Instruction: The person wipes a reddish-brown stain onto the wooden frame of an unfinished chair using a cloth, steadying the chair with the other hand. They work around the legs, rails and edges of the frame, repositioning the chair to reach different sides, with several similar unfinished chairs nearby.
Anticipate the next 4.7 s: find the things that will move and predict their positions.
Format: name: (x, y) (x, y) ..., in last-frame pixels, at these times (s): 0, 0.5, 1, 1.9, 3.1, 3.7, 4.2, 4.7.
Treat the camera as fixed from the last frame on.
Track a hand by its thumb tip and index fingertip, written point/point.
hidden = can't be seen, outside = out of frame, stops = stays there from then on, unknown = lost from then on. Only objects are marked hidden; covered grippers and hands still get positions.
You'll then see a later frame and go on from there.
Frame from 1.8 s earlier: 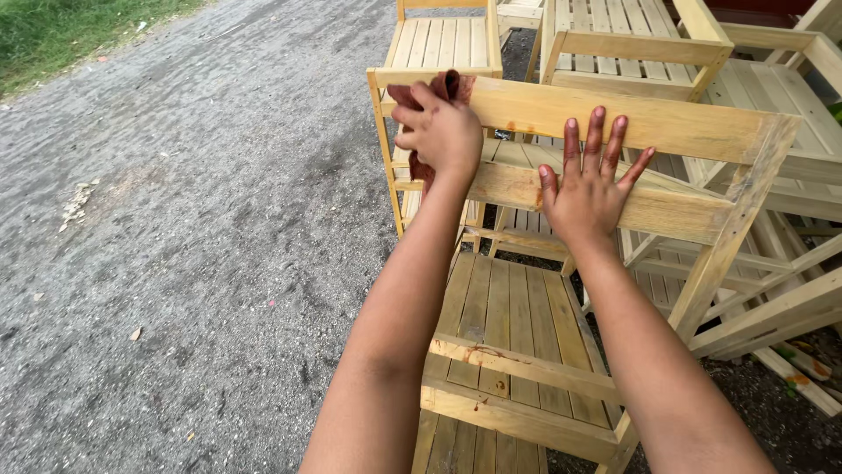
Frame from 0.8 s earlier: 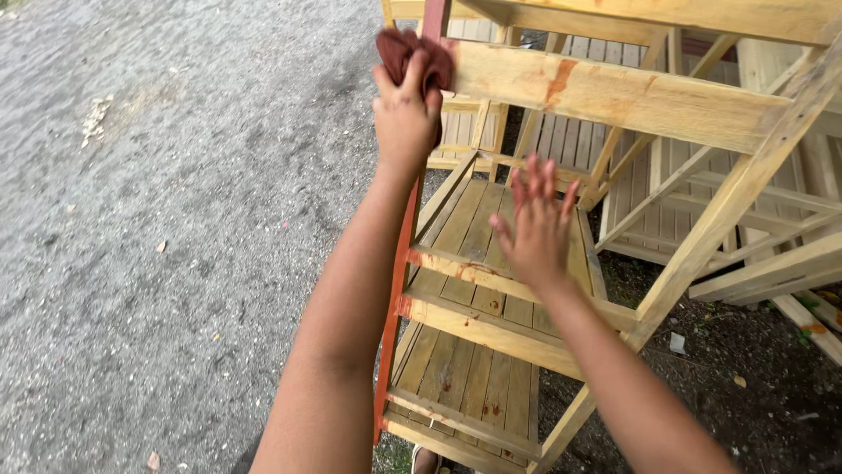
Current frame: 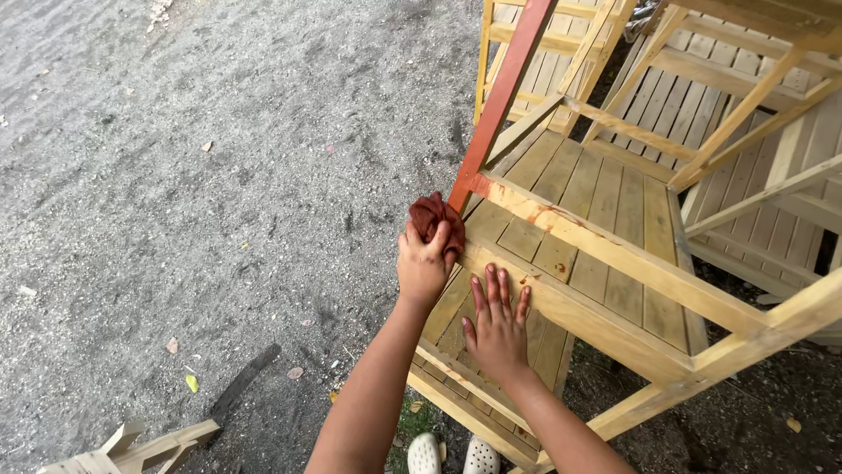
reddish-brown staining cloth: (437, 224) (407, 286) (381, 341) (360, 455) (409, 435) (385, 397) (396, 397) (398, 401)
partly stained wooden chair frame: (599, 230) (599, 230) (599, 230) (599, 230) (528, 300) stops
left hand: (454, 250)/(448, 219) (425, 304)/(415, 282) (398, 355)/(387, 336) (357, 428)/(347, 419) (415, 447)/(412, 427) (397, 394)/(396, 387) (394, 406)/(398, 391) (401, 407)/(399, 397)
right hand: (465, 318)/(478, 275) (434, 350)/(442, 312) (421, 374)/(426, 340) (420, 382)/(423, 348) (465, 402)/(472, 384) stops

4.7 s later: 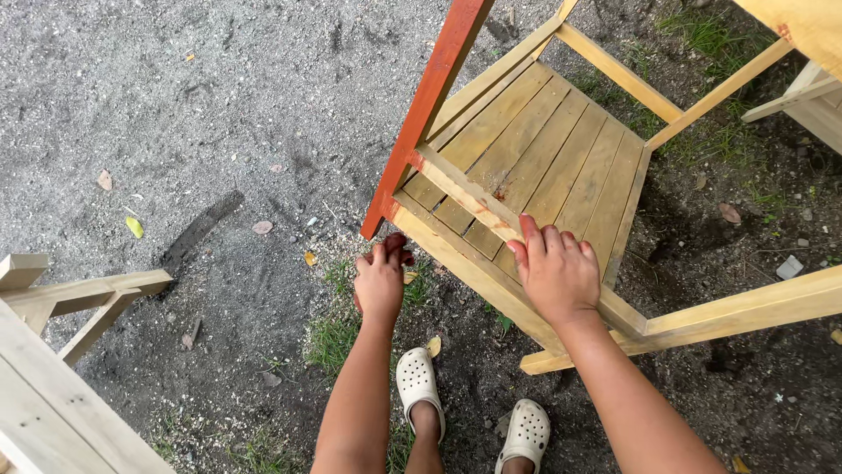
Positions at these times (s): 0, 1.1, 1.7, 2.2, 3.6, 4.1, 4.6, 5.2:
reddish-brown staining cloth: (392, 253) (414, 190) (405, 215) (427, 211) (419, 223) (425, 192) (421, 199) (485, 311)
partly stained wooden chair frame: (595, 142) (636, 122) (628, 125) (619, 130) (630, 128) (632, 132) (627, 135) (621, 143)
left hand: (396, 260)/(394, 248) (417, 210)/(407, 199) (415, 233)/(400, 204) (423, 189)/(405, 185) (408, 218)/(402, 227) (418, 194)/(410, 178) (415, 195)/(403, 185) (483, 281)/(472, 295)
right hand: (514, 244)/(527, 218) (517, 241)/(532, 214) (516, 241)/(532, 213) (517, 240)/(533, 215) (520, 241)/(542, 228) stops

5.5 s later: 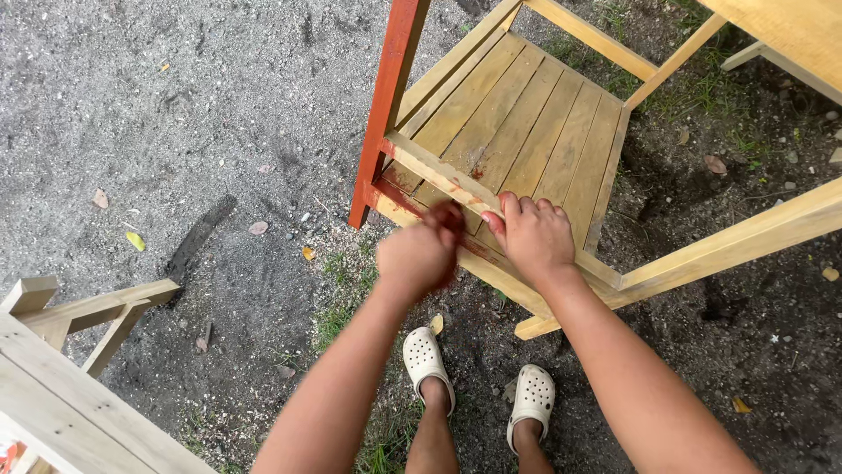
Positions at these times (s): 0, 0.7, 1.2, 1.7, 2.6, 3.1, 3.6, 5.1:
reddish-brown staining cloth: (446, 230) (425, 229) (391, 282) (426, 236) (540, 297) (444, 227) (530, 285) (528, 283)
partly stained wooden chair frame: (568, 112) (574, 107) (575, 106) (568, 108) (594, 129) (595, 140) (597, 137) (579, 132)
left hand: (444, 233)/(439, 231) (420, 206)/(415, 198) (386, 253)/(378, 259) (433, 248)/(417, 216) (573, 327)/(574, 295) (441, 240)/(442, 220) (539, 305)/(546, 284) (546, 325)/(549, 285)
right hand: (487, 216)/(508, 204) (488, 215)/(510, 200) (489, 214)/(512, 201) (489, 217)/(511, 203) (553, 257)/(578, 250) (551, 259)/(579, 251) (552, 256)/(578, 250) (546, 254)/(571, 245)

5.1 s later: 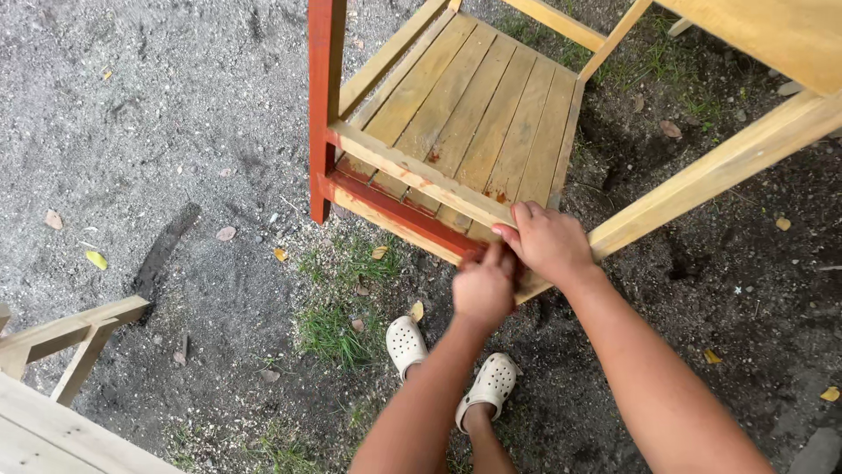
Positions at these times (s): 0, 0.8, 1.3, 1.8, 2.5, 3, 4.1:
reddish-brown staining cloth: (487, 258) (513, 274) (427, 226) (539, 304) (557, 300) (533, 295) (502, 284)
partly stained wooden chair frame: (516, 103) (537, 110) (537, 118) (530, 119) (521, 118) (525, 120) (531, 128)
left hand: (507, 297)/(507, 258) (523, 288)/(520, 264) (437, 241)/(433, 223) (539, 280)/(537, 272) (563, 284)/(554, 268) (529, 276)/(527, 257) (527, 296)/(527, 289)
right hand: (497, 227)/(522, 216) (503, 227)/(526, 213) (504, 228)/(526, 214) (502, 230)/(522, 217) (516, 240)/(530, 222) stops

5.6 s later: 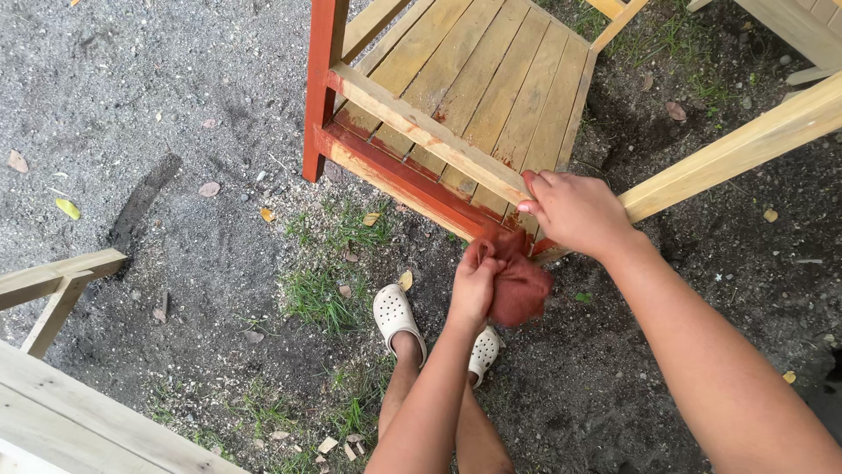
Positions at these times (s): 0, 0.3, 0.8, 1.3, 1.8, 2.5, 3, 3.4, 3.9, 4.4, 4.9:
reddish-brown staining cloth: (514, 283) (551, 278) (503, 288) (500, 245) (380, 174) (513, 241) (427, 187) (520, 259) (363, 164) (382, 178) (353, 147)
partly stained wooden chair frame: (529, 79) (528, 82) (530, 84) (535, 88) (541, 85) (549, 89) (554, 87) (553, 85) (545, 85) (545, 75) (544, 75)
left hand: (497, 260)/(498, 236) (540, 248)/(546, 233) (484, 272)/(488, 246) (476, 264)/(503, 229) (374, 165)/(364, 140) (510, 234)/(493, 214) (422, 178)/(416, 157) (521, 260)/(509, 232) (345, 133)/(335, 128) (365, 147)/(358, 140) (347, 158)/(344, 121)

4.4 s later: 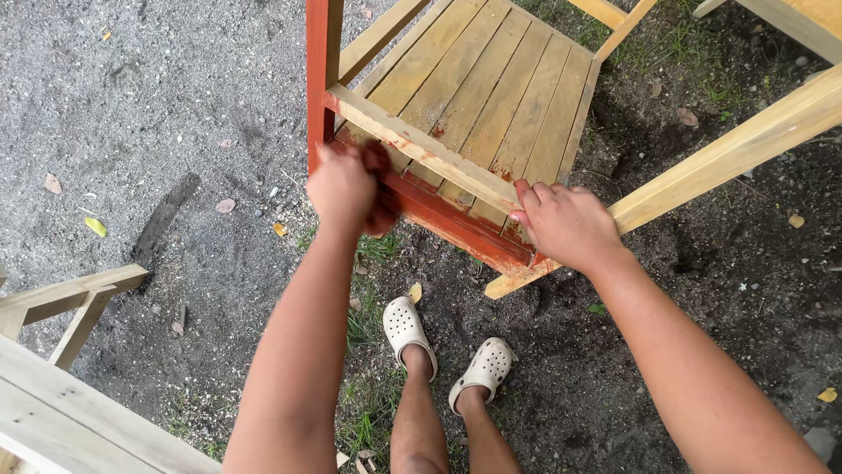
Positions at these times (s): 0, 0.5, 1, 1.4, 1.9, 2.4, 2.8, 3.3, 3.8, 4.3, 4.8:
reddish-brown staining cloth: (376, 191) (348, 162) (320, 217) (365, 197) (445, 256) (374, 207) (370, 208) (332, 183) (326, 186) (349, 200) (353, 196)
partly stained wooden chair frame: (529, 87) (527, 87) (536, 83) (515, 101) (468, 108) (465, 102) (467, 101) (455, 96) (434, 67) (427, 69) (426, 76)
left hand: (359, 162)/(353, 156) (343, 172)/(339, 137) (312, 206)/(308, 174) (344, 183)/(333, 170) (482, 255)/(423, 239) (368, 193)/(350, 177) (357, 194)/(341, 186) (313, 168)/(299, 167) (298, 170)/(296, 168) (329, 182)/(321, 180) (337, 176)/(327, 174)
right hand: (515, 214)/(528, 191) (514, 214)/(525, 186) (516, 212)/(529, 185) (496, 214)/(495, 182) (446, 184)/(445, 155) (440, 178)/(443, 151) (439, 177)/(443, 152) (437, 176)/(438, 151) (420, 177)/(423, 153) (427, 167)/(433, 150) (425, 169)/(427, 145)

